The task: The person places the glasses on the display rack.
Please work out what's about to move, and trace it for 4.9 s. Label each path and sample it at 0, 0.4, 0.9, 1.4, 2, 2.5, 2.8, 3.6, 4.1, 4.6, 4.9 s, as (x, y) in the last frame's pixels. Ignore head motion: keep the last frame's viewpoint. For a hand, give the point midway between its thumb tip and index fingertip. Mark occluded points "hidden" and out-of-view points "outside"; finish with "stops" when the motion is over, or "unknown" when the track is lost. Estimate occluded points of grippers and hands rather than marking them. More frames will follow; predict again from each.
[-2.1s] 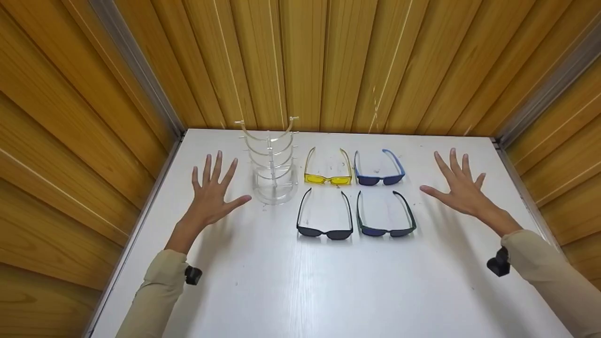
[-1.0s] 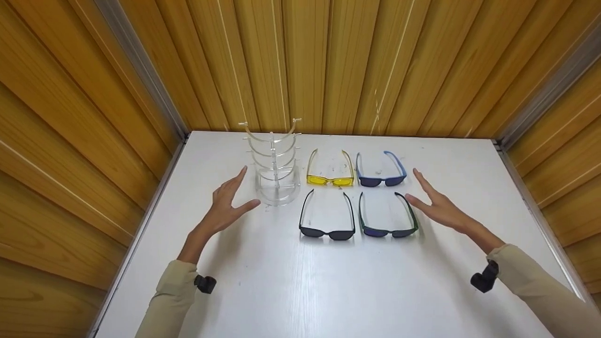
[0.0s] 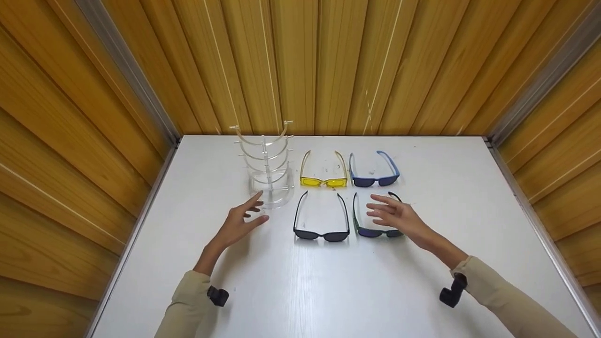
black sunglasses: (321, 234) (321, 234) (321, 234) (320, 235) (320, 239) (315, 240) (312, 239) (297, 232) (286, 217) (277, 202) (273, 196)
left hand: (270, 206) (285, 216) (294, 217) (298, 220) (301, 224) (293, 228) (288, 228) (272, 224) (260, 211) (251, 198) (249, 194)
right hand: (378, 207) (367, 219) (359, 224) (356, 228) (354, 233) (347, 231) (344, 230) (328, 220) (316, 205) (307, 192) (303, 187)

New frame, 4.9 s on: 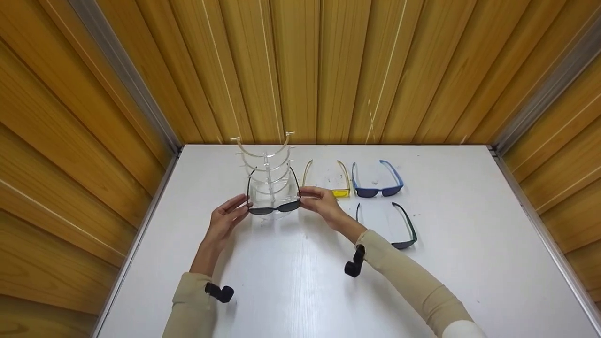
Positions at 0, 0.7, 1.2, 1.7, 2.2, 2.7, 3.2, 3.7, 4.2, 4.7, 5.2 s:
black sunglasses: (275, 207) (273, 195) stops
green-framed sunglasses: (391, 244) (391, 244) (391, 244) (391, 244) (391, 244) (391, 244) (391, 244) (391, 244) (387, 244) (383, 253) (366, 258)
left hand: (250, 204) (251, 193) (251, 191) (249, 194) (240, 196) (243, 219) (299, 231) (350, 239) (362, 236) (357, 240) (342, 244)
right hand: (306, 198) (304, 187) (301, 190) (299, 192) (310, 193) (377, 205) (429, 216) (419, 232) (417, 235) (414, 243) (399, 248)

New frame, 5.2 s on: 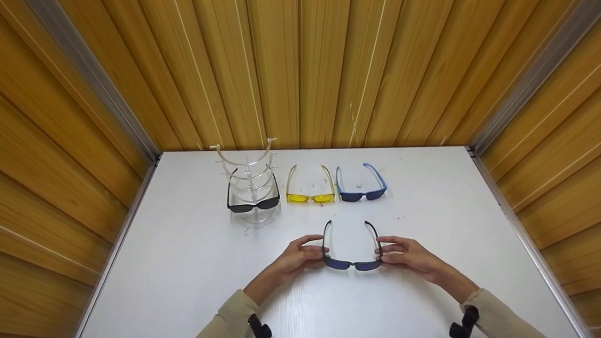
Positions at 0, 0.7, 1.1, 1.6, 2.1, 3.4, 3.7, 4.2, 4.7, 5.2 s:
green-framed sunglasses: (352, 264) (328, 265) (316, 267) (300, 263) (288, 258) (262, 224) (261, 215) (257, 206) (254, 202) (253, 194)
left hand: (328, 250) (303, 252) (291, 254) (275, 253) (261, 247) (233, 216) (233, 208) (232, 200) (229, 196) (228, 190)
right hand: (385, 252) (361, 251) (349, 253) (332, 246) (322, 239) (296, 208) (295, 200) (291, 194) (287, 190) (285, 184)

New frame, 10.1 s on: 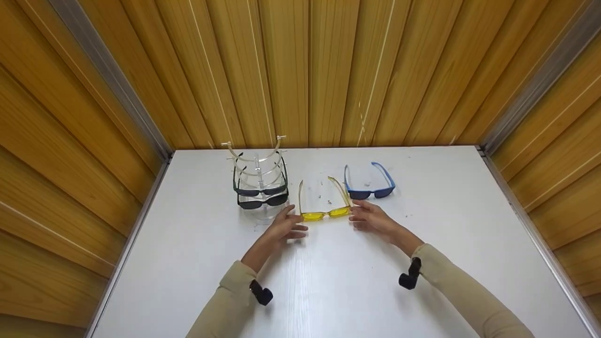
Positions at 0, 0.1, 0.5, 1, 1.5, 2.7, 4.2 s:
yellow glasses: (326, 213) (327, 218) (329, 226) (329, 235) (332, 243) (330, 246) (324, 231)
left hand: (303, 215) (303, 218) (307, 224) (305, 230) (309, 238) (308, 239) (297, 221)
right hand: (358, 210) (360, 212) (356, 223) (356, 228) (360, 235) (360, 234) (358, 221)

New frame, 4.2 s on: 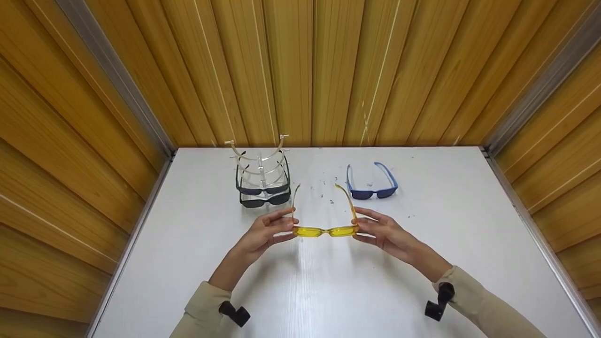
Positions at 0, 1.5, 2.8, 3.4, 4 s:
yellow glasses: (326, 231) (306, 221) (279, 213) (271, 202) (268, 191)
left hand: (299, 221) (277, 212) (250, 206) (244, 195) (241, 185)
right hand: (361, 221) (346, 210) (316, 201) (310, 192) (304, 183)

